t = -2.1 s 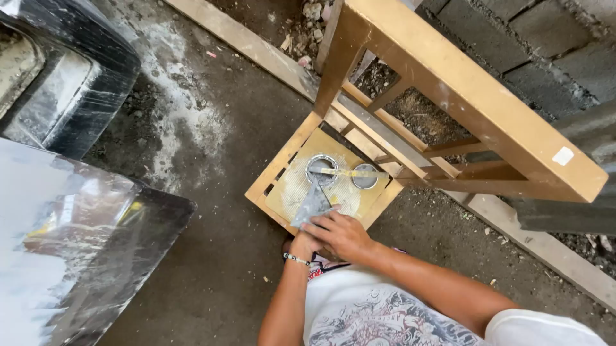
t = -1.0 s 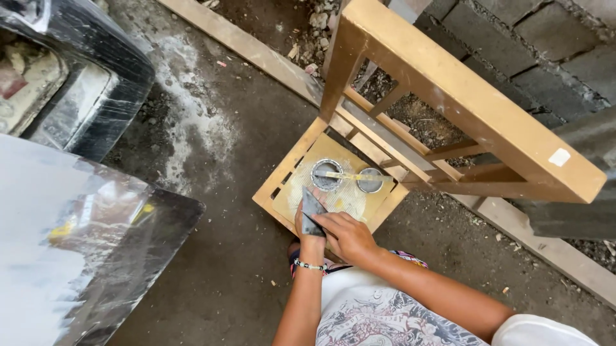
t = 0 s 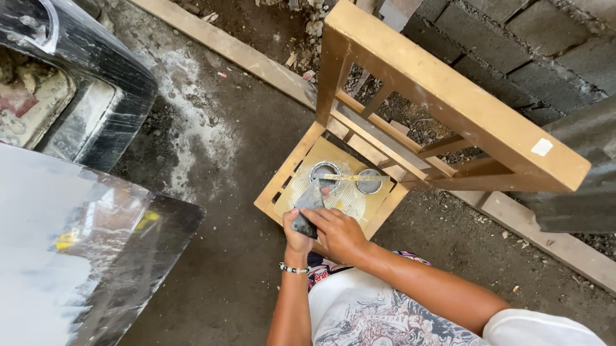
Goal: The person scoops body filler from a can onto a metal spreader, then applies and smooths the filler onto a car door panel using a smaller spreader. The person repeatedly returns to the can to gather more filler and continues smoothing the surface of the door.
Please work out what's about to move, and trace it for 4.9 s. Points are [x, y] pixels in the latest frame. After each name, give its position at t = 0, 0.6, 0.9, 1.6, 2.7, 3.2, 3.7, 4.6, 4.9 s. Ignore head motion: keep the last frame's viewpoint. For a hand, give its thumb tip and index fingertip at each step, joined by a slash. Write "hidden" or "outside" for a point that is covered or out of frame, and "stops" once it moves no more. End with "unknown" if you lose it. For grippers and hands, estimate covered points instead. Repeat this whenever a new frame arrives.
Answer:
triangular metal spreader with filler stains: [308, 210] [313, 207] [315, 206] [320, 211] [318, 210] [316, 214] [312, 213] [312, 214] [308, 219]
triangular gray metal spreader: [312, 223] [316, 216] [320, 213] hidden hidden hidden hidden [339, 206] [339, 209]
left hand: [295, 207]/[322, 189] [301, 201]/[321, 184] [302, 203]/[325, 188] [310, 206]/[324, 195] [309, 202]/[328, 187] [305, 206]/[325, 193] [299, 204]/[320, 188] [299, 210]/[309, 198] [294, 211]/[313, 198]
right hand: [320, 229]/[305, 210] [327, 226]/[314, 209] [328, 221]/[315, 204] [334, 204]/[326, 187] [335, 218]/[324, 202] [334, 217]/[324, 200] [332, 222]/[322, 207] [341, 199]/[339, 193] [340, 195]/[344, 192]

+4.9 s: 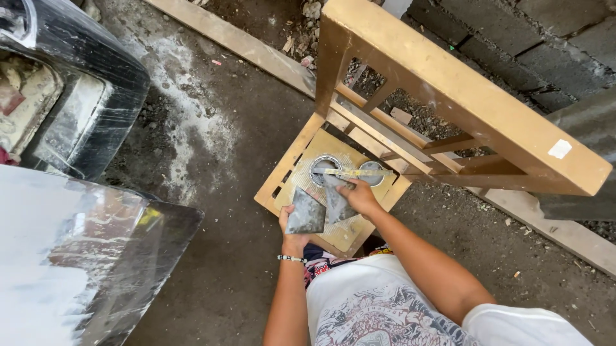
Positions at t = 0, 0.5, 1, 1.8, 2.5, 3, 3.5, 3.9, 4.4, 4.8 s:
triangular metal spreader with filler stains: [305, 213] [304, 214] [314, 210] [305, 213] [309, 225] [316, 230] [303, 230] stops
triangular gray metal spreader: [337, 201] [349, 221] [353, 214] [315, 216] [321, 218] [336, 219] [316, 218] stops
long wooden stirring stick: [353, 172] [353, 172] [353, 172] [353, 172] [353, 172] [353, 172] [351, 175] [340, 189] [338, 196] [340, 209]
left hand: [290, 205]/[309, 191] [287, 210]/[302, 191] [285, 216]/[319, 213] [290, 216]/[307, 203] [298, 218]/[310, 204] [304, 232]/[311, 223] [291, 234]/[296, 228] [292, 233]/[299, 234] stops
right hand: [337, 188]/[341, 183] [349, 205]/[346, 209] [339, 199]/[337, 190] [330, 224]/[318, 210] [328, 222]/[318, 211] [341, 197]/[334, 206] [355, 173]/[354, 174] [338, 188]/[331, 187] [336, 196]/[331, 192] [341, 217]/[335, 204]

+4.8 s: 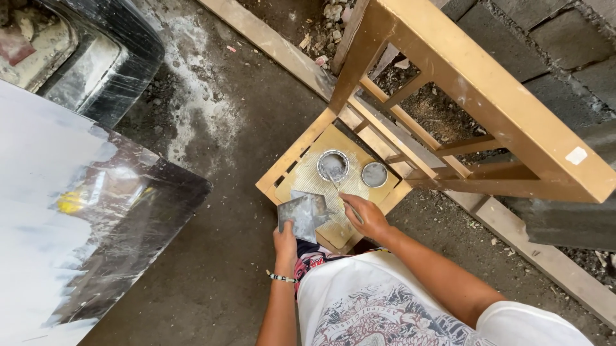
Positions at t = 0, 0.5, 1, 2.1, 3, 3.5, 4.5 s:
long wooden stirring stick: [345, 199] [349, 186] [346, 191] [352, 183] [350, 176] [352, 164] [351, 180]
right hand: [346, 206]/[341, 194] [351, 184]/[344, 181] [348, 191]/[343, 188] [355, 181]/[347, 179] [352, 173]/[353, 178] [355, 152]/[354, 164] [350, 178]/[351, 182]

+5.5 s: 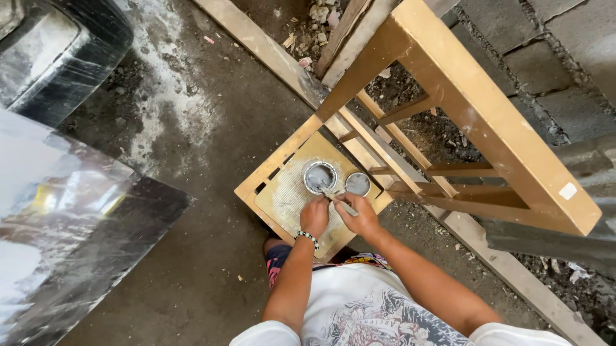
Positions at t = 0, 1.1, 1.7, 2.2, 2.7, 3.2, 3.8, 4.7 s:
triangular metal spreader with filler stains: [324, 198] [325, 198] [325, 196] [329, 194] [328, 193] [326, 193] [329, 209] [282, 217]
long wooden stirring stick: [338, 201] [335, 204] [343, 199] [352, 187] [353, 209] [365, 200] [356, 185] [349, 177]
left hand: [324, 204]/[327, 203] [324, 204]/[326, 201] [323, 202]/[325, 202] [324, 204]/[326, 202] [324, 202]/[325, 200] [323, 200]/[324, 199] [324, 213]/[320, 211] [271, 220]/[275, 218]
right hand: [335, 203]/[337, 200] [333, 206]/[329, 197] [346, 207]/[337, 200] [355, 185]/[348, 184] [353, 208]/[351, 205] [369, 200]/[364, 198] [355, 185]/[352, 183] [353, 180]/[351, 183]

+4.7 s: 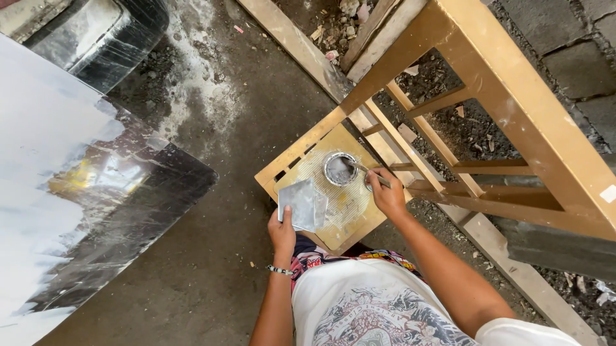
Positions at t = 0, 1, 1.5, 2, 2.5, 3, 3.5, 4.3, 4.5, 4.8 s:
triangular metal spreader with filler stains: [297, 206] [315, 213] [313, 210] [316, 190] [322, 182] [326, 177] [327, 176] [328, 179] stops
triangular gray metal spreader: [319, 205] [343, 214] [379, 218] [389, 222] [398, 236] [389, 259] [399, 247] [386, 230] [368, 222] [371, 238]
long wooden stirring stick: [366, 170] [360, 179] [371, 180] [378, 181] [390, 189] [368, 216] [388, 194] [386, 184] [376, 181] [386, 193]
left hand: [287, 207]/[290, 206] [307, 224]/[309, 220] [302, 206]/[310, 204] [308, 191]/[303, 184] [306, 176]/[310, 174] [312, 171]/[317, 172] [311, 170]/[315, 168] [311, 171]/[314, 170] [310, 173]/[316, 174] [316, 171]/[321, 172]
right hand: [370, 173]/[368, 176] [355, 209]/[352, 204] [374, 187]/[373, 177] [395, 185]/[384, 192] [403, 193]/[389, 200] [386, 248]/[368, 221] [396, 204]/[387, 196] [389, 192]/[383, 187] [375, 186]/[368, 198] [373, 217]/[368, 218]

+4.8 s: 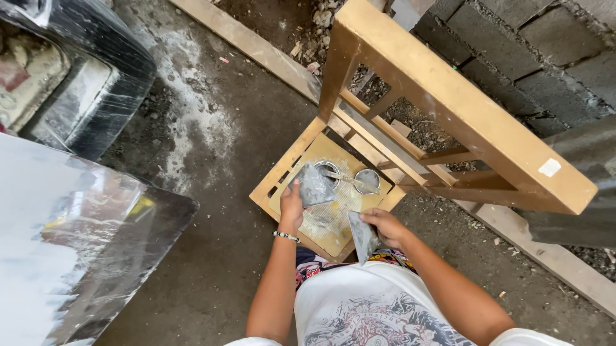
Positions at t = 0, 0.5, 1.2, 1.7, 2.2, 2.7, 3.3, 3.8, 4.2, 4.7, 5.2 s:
triangular metal spreader with filler stains: [314, 185] [313, 207] [239, 323] outside outside outside outside outside outside outside outside
triangular gray metal spreader: [363, 235] [336, 191] [331, 290] outside outside outside outside outside outside outside outside
left hand: [296, 180]/[303, 180] [302, 203]/[302, 197] [221, 340]/[222, 321] outside outside outside outside outside outside outside outside
right hand: [361, 215]/[359, 217] [347, 188]/[341, 188] [334, 276]/[328, 272] outside outside outside outside outside outside outside outside

